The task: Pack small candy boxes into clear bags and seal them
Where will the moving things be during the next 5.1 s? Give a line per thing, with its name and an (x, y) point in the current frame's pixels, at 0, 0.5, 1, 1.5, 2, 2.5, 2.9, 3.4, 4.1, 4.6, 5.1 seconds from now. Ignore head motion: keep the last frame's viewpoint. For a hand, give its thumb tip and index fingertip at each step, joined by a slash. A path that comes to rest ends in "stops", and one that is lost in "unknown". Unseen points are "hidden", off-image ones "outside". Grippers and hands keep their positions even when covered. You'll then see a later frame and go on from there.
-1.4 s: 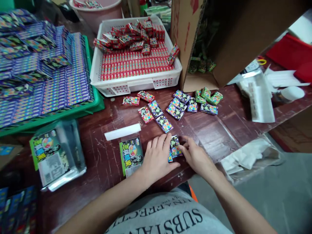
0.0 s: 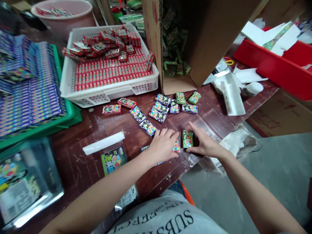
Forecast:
clear bag with green printed card: (118, 175) (118, 175) (120, 181) (105, 198) (116, 190) (119, 182) (118, 185) (116, 180) (110, 184) (109, 190) (117, 185)
small blue candy box: (147, 152) (147, 152) (147, 152) (143, 163) (143, 155) (143, 167) (142, 173) (144, 167) (141, 178) (142, 180) (138, 175)
small purple candy box: (160, 153) (160, 153) (160, 153) (157, 159) (157, 153) (157, 166) (155, 169) (157, 167) (155, 169) (156, 169) hidden
small red candy box: (176, 146) (173, 148) hidden hidden hidden hidden hidden hidden hidden hidden (166, 155)
small green candy box: (188, 138) (180, 143) (176, 148) stops
left hand: (179, 154)/(180, 134) (179, 157)/(175, 133) (111, 195)/(138, 184) (114, 207)/(111, 179) (129, 197)/(121, 170) (133, 189)/(126, 162) (133, 191)/(127, 163) (133, 188)/(127, 160) (126, 191)/(122, 164) (122, 196)/(118, 167) (131, 195)/(127, 167)
right hand: (187, 150)/(190, 122) (183, 154)/(176, 138) (167, 172)/(155, 150) (148, 171)/(141, 153) (150, 161)/(145, 146) (151, 175)/(145, 161) (150, 177)/(137, 162) (153, 173)/(141, 153) (142, 178)/(128, 156) (153, 190)/(137, 160) (148, 184)/(130, 160)

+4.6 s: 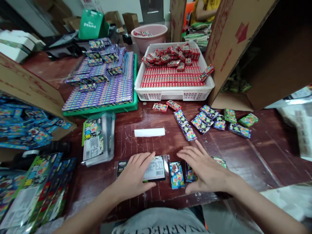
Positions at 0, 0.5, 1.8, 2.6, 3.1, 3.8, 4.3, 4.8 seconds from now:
clear bag with green printed card: (144, 169) (150, 168) (154, 165) (159, 163) (155, 163) (155, 165) (159, 153) (162, 174)
small blue candy box: (176, 175) (174, 169) hidden hidden hidden hidden hidden hidden
small purple candy box: (191, 172) hidden (188, 160) hidden hidden hidden hidden hidden
small red candy box: hidden (208, 163) (205, 164) (200, 167) (181, 159) hidden hidden hidden
small green candy box: (219, 164) (219, 164) hidden (214, 172) (191, 164) (181, 165) (169, 140) hidden
left hand: (152, 180)/(157, 153) (159, 184)/(164, 157) (165, 181)/(170, 154) (170, 178)/(174, 153) (167, 173)/(167, 150) (167, 179)/(171, 154) (171, 162)/(155, 137) (156, 159)/(157, 148)
right hand: (185, 190)/(176, 155) (179, 182)/(171, 151) (193, 176)/(188, 149) (206, 183)/(201, 158) (184, 171)/(176, 152) (186, 178)/(177, 154) (175, 159)/(178, 137) (167, 154)/(167, 145)

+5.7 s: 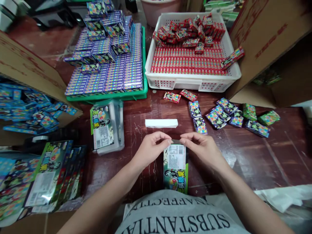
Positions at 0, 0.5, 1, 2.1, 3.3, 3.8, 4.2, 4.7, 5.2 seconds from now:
clear bag with green printed card: (175, 166) (175, 166) (169, 161) (169, 161) (167, 160) (188, 165) (188, 186) (184, 178) (188, 186)
stack of white strips: (161, 123) (161, 123) (162, 123) (162, 115) (165, 117) stops
left hand: (172, 142)/(171, 142) (169, 146)/(172, 145) (151, 127)/(145, 112) (155, 127)/(154, 119) (160, 139)/(158, 129) (172, 164)/(169, 151) (174, 158)/(167, 145) (176, 153)/(179, 151) (187, 156)/(185, 154)
right hand: (182, 141)/(181, 138) (184, 147)/(181, 145) (168, 122)/(165, 121) (179, 117)/(175, 107) (191, 142)/(199, 120) (197, 151)/(226, 127) (189, 159)/(194, 135) (197, 157)/(210, 136) (198, 159)/(214, 129)

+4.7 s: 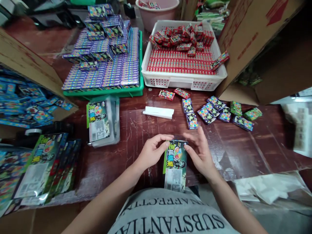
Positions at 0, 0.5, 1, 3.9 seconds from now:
clear bag with green printed card: (175, 165) (179, 171) (181, 171) hidden
left hand: (169, 143)/(172, 142) (178, 145)/(177, 144) (178, 152)/(178, 149) (216, 159)/(223, 129)
right hand: (188, 147)/(199, 127) (187, 146)/(202, 120) (202, 151)/(197, 139) outside

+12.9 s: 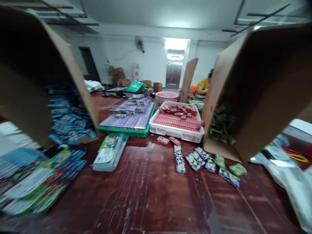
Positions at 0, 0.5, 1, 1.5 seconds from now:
clear bag with green printed card: (106, 151) (106, 151) (106, 152) (116, 171)

